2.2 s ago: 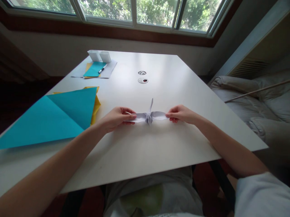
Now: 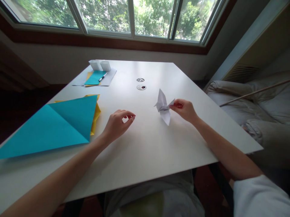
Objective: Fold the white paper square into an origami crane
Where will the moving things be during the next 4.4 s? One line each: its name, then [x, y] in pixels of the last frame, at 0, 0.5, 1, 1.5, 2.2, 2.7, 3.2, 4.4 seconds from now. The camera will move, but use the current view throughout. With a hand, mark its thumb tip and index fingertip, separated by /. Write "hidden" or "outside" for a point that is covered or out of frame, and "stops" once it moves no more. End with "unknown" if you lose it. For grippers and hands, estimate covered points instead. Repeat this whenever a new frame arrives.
white origami crane: [164, 108] [197, 95] [199, 92] stops
large turquoise paper sheet: [58, 125] [58, 125] [58, 125] [58, 125] [58, 125] [57, 125] [57, 127] [64, 116]
creased yellow paper sheet: [96, 115] [96, 115] [96, 115] [96, 115] [96, 115] [96, 115] [96, 115] [148, 111]
left hand: [134, 117]/[135, 117] [134, 120]/[135, 122] [133, 121]/[135, 122] [133, 121]/[134, 123] [93, 99]/[87, 99] [95, 111]/[82, 108] [101, 114]/[92, 117] [95, 107]/[90, 103]
right hand: [170, 106]/[172, 106] [200, 95]/[203, 95] [203, 95]/[204, 94] [205, 98]/[205, 94] [205, 92]/[205, 92] [175, 108]/[174, 109] [173, 110]/[172, 111] [164, 121]/[161, 118]

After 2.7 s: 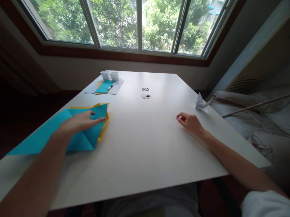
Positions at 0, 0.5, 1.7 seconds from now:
large turquoise paper sheet: [70, 129] [70, 131] [77, 121]
creased yellow paper sheet: [104, 122] [104, 122] [152, 120]
left hand: [105, 117]/[93, 115] [110, 121]/[102, 123] [105, 114]/[101, 110]
right hand: [178, 118]/[177, 118] [176, 120]/[175, 121] [167, 130]/[164, 127]

